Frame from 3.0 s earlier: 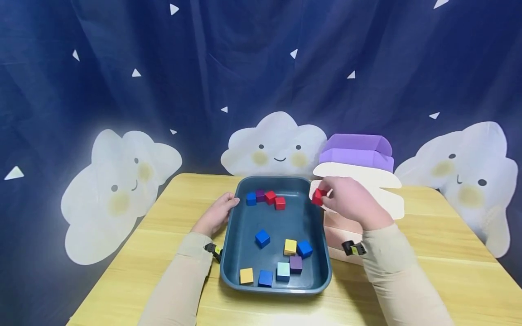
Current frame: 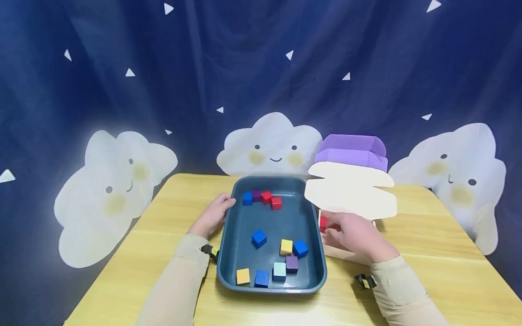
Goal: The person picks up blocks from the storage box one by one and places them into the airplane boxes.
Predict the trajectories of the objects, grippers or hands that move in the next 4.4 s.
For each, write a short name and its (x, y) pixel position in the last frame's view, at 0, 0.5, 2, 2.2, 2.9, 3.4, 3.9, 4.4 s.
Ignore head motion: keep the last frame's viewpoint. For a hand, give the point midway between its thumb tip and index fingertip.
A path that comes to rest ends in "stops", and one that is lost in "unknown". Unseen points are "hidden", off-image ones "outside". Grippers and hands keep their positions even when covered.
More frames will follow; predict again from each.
red wooden cube: (266, 197) (266, 197) (266, 197) (264, 203) (266, 217) (259, 197) (325, 203) (333, 224)
right hand: (325, 230) (313, 215) (256, 207) (256, 207) (263, 221) (259, 198) (323, 203) (333, 227)

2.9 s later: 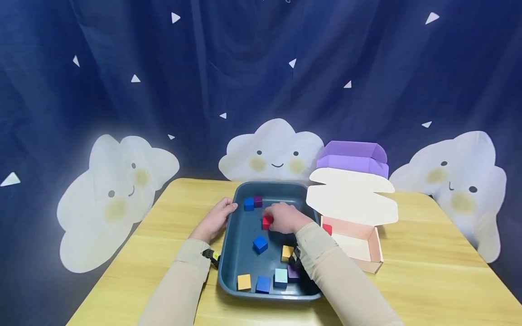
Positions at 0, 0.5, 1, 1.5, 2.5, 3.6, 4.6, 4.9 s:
red wooden cube: (268, 222) (261, 201) (327, 207) (335, 230) stops
red wooden cube: (284, 211) (284, 211) (284, 211) (284, 211) (284, 211) hidden (283, 216) (299, 211)
right hand: (265, 225) (261, 202) (325, 208) (335, 232) (320, 208) (282, 224) (281, 222) (296, 219)

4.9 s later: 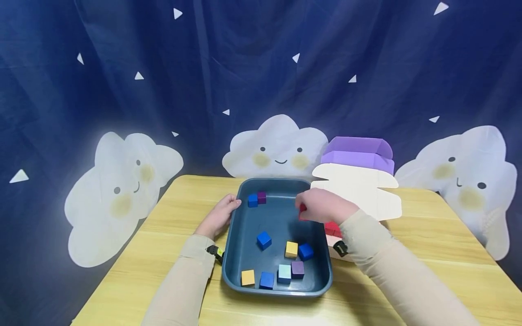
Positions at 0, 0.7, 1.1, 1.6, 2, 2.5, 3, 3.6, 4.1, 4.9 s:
red wooden cube: (303, 208) (349, 217) (349, 226) (348, 231) stops
purple wooden cube: (262, 197) (262, 197) (262, 197) (262, 197) (262, 197) (262, 197) (262, 197) (260, 201) (265, 206) (275, 214)
right hand: (299, 216) (347, 224) (349, 231) (348, 233) (339, 224) (300, 208) (272, 201) (255, 203) (264, 209) (274, 218)

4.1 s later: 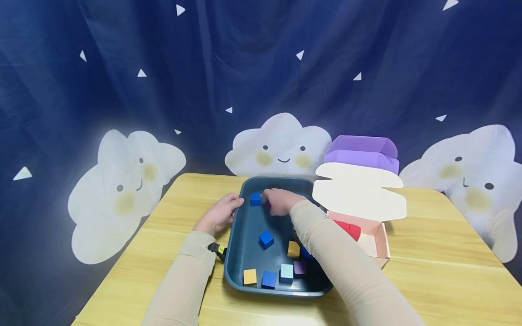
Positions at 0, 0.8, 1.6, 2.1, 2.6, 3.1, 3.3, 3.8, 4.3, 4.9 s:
purple wooden cube: (268, 205) (278, 214) (343, 213) (364, 229) (363, 233) stops
right hand: (266, 208) (277, 217) (341, 217) (364, 234) (366, 233) (364, 233) (360, 230) (312, 209) (263, 204) (247, 207)

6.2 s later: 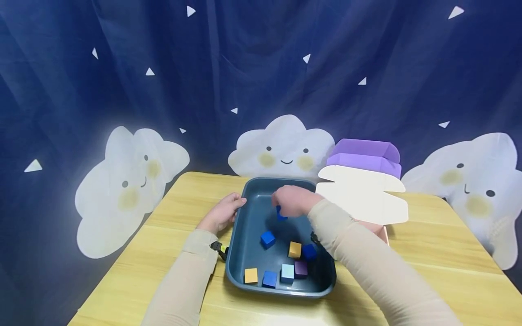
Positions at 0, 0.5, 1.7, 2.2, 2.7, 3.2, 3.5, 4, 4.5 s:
blue wooden cube: (281, 213) (313, 204) (336, 231) (335, 233) stops
right hand: (277, 208) (310, 202) (333, 224) (331, 228) (329, 230) (310, 212) (286, 212) (264, 231) (264, 249)

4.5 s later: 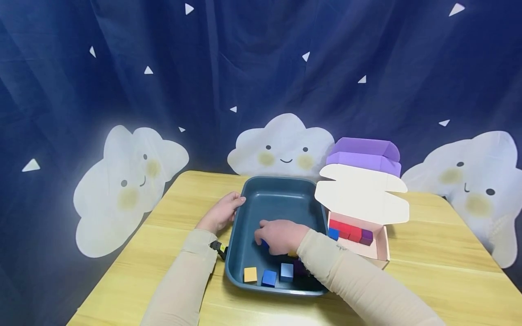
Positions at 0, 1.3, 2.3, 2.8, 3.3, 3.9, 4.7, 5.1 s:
blue wooden cube: (265, 244) (314, 220) (344, 233) (342, 235) (341, 241) hidden hidden hidden
blue wooden cube: (308, 251) (308, 251) (308, 251) (308, 251) (308, 251) (308, 251) (308, 236) (335, 226)
right hand: (264, 248) (311, 222) (340, 236) (339, 237) (336, 234) (306, 241) (306, 238) (332, 226)

